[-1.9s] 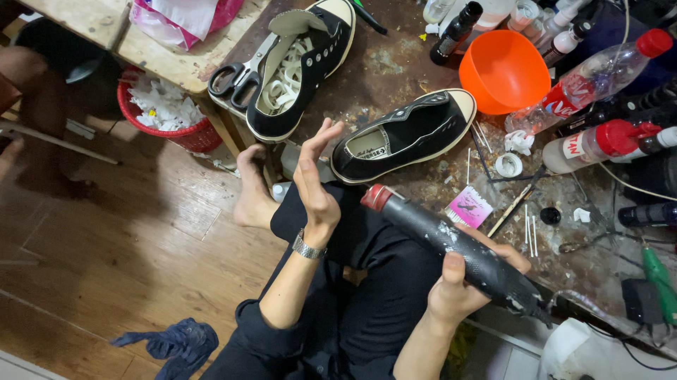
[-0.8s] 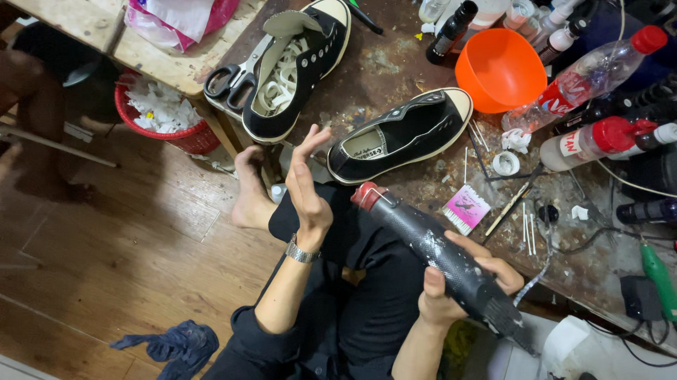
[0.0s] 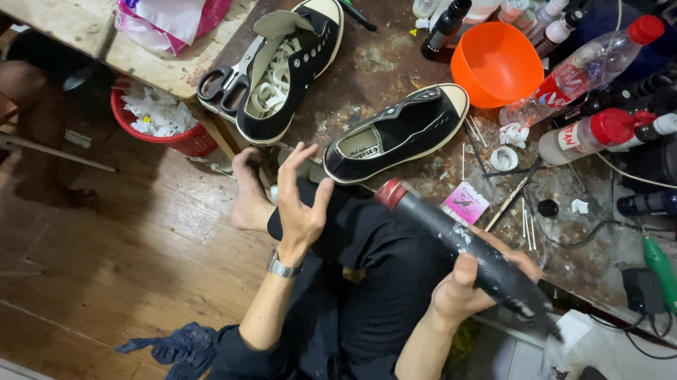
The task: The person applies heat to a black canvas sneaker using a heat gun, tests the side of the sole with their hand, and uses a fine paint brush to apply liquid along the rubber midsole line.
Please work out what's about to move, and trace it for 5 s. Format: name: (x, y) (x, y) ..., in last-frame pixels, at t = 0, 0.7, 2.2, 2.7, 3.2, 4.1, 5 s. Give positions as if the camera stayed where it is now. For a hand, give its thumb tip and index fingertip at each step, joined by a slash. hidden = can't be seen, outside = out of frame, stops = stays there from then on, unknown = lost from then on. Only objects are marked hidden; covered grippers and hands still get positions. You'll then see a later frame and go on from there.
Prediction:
black heat gun with red nozzle: (465, 253) (447, 260) (451, 250) (478, 234) (463, 234) (483, 236) (461, 245)
left hand: (328, 179)/(314, 150) (310, 182)/(318, 152) (288, 178)/(314, 152) (284, 179)/(310, 153) (292, 173)/(316, 148) (298, 168)/(320, 143) (308, 161)/(329, 136)
right hand: (469, 257)/(505, 258) (431, 267)/(484, 263) (447, 251)/(476, 237) (511, 255)/(516, 226) (483, 252)/(497, 225) (501, 242)/(502, 233) (465, 249)/(482, 238)

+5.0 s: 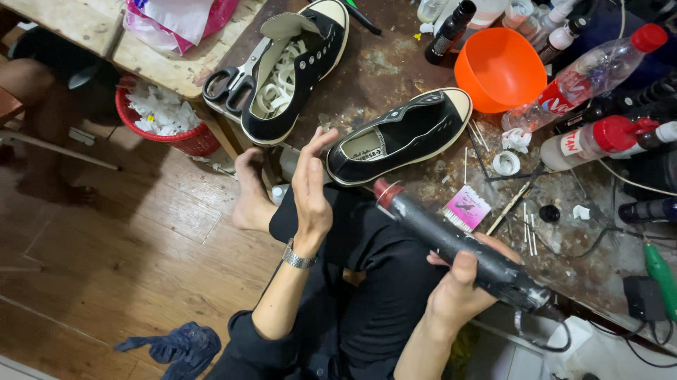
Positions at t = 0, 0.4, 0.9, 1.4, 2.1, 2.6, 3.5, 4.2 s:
black heat gun with red nozzle: (463, 247) (453, 249) (444, 257) (423, 261) (435, 270) (443, 261) (425, 260) (472, 254)
left hand: (313, 160)/(334, 136) (317, 156)/(337, 133) (316, 159)/(336, 135) (305, 165)/(326, 137) (291, 161)/(321, 138) (280, 167)/(320, 143) (308, 171)/(309, 154) (366, 185)/(337, 146)
right hand: (467, 252)/(484, 241) (453, 254)/(473, 242) (443, 271)/(471, 248) (412, 276)/(443, 256) (443, 290)/(463, 263) (452, 275)/(470, 250) (416, 278)/(452, 256) (481, 263)/(497, 251)

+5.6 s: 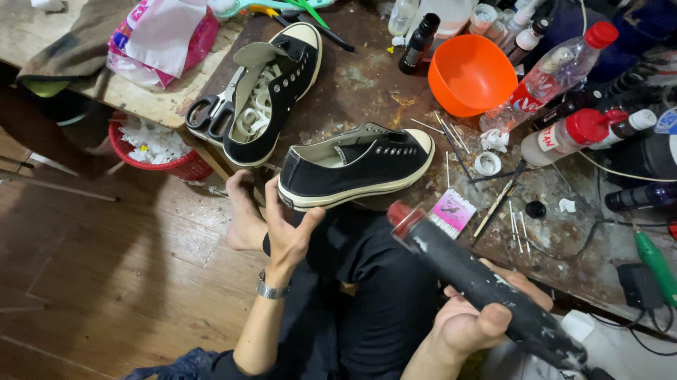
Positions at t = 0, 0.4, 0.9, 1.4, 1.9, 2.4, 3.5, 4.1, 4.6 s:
black heat gun with red nozzle: (484, 287) (489, 284) (490, 282) (490, 274) (483, 269) (506, 282) (541, 292) (523, 287) (514, 286)
black canvas sneaker without laces: (357, 166) (361, 167) (361, 168) (359, 167) (353, 166) (370, 183) (429, 178) (419, 176) (407, 174)
left hand: (319, 208)/(290, 173) (335, 210)/(298, 188) (336, 211)/(299, 191) (333, 209)/(297, 198) (323, 206)/(295, 202) (357, 241)/(316, 231) (376, 213)/(372, 214) (374, 203)/(371, 190) (370, 218)/(371, 187)
right hand: (506, 309)/(511, 281) (515, 310)/(512, 277) (501, 297)/(513, 280) (507, 288)/(511, 266) (503, 283)/(506, 265) (536, 299)/(528, 277) (584, 309)/(555, 288) (554, 294)/(536, 276) (549, 294)/(528, 279)

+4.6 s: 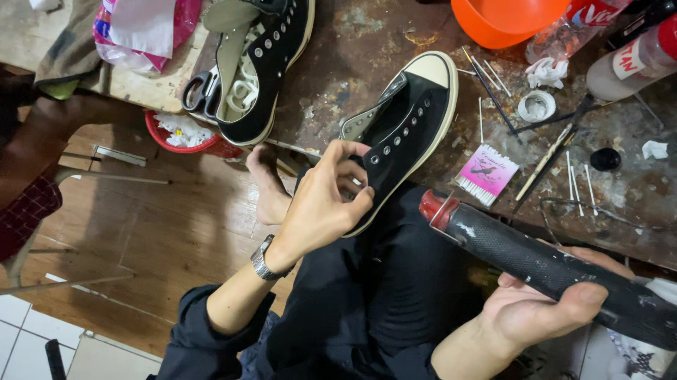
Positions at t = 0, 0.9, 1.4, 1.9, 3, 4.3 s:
black heat gun with red nozzle: (550, 270) (556, 272) (558, 272) (560, 275) (557, 277) (527, 246)
black canvas sneaker without laces: (394, 142) (395, 143) (394, 144) (386, 149) (379, 154) (355, 134)
left hand: (368, 194)/(368, 157) (375, 197)/(381, 148) (372, 188)/(377, 146) (325, 152)/(364, 142) (347, 241)/(302, 168) (311, 195)/(296, 173)
right hand: (597, 287)/(573, 259) (605, 290)/(576, 263) (602, 287)/(583, 263) (611, 292)/(584, 268) (595, 300)/(575, 263) (561, 275)/(554, 239)

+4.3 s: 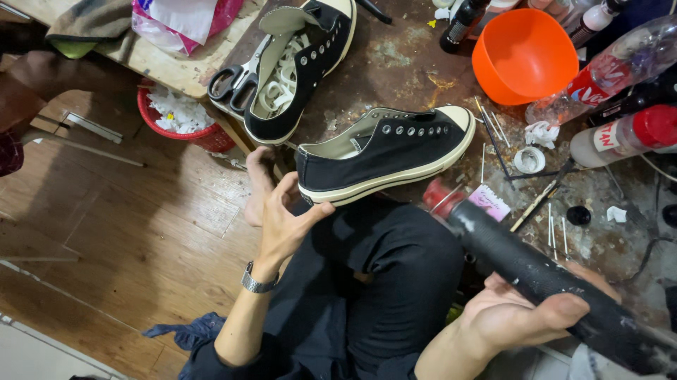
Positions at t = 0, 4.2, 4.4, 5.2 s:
black heat gun with red nozzle: (545, 277) hidden (571, 309) (549, 335)
black canvas sneaker without laces: (385, 154) (356, 169) (352, 165) (333, 170)
left hand: (334, 203)/(320, 180) (257, 121)/(287, 141) (251, 125)/(278, 149) (240, 179)/(262, 136)

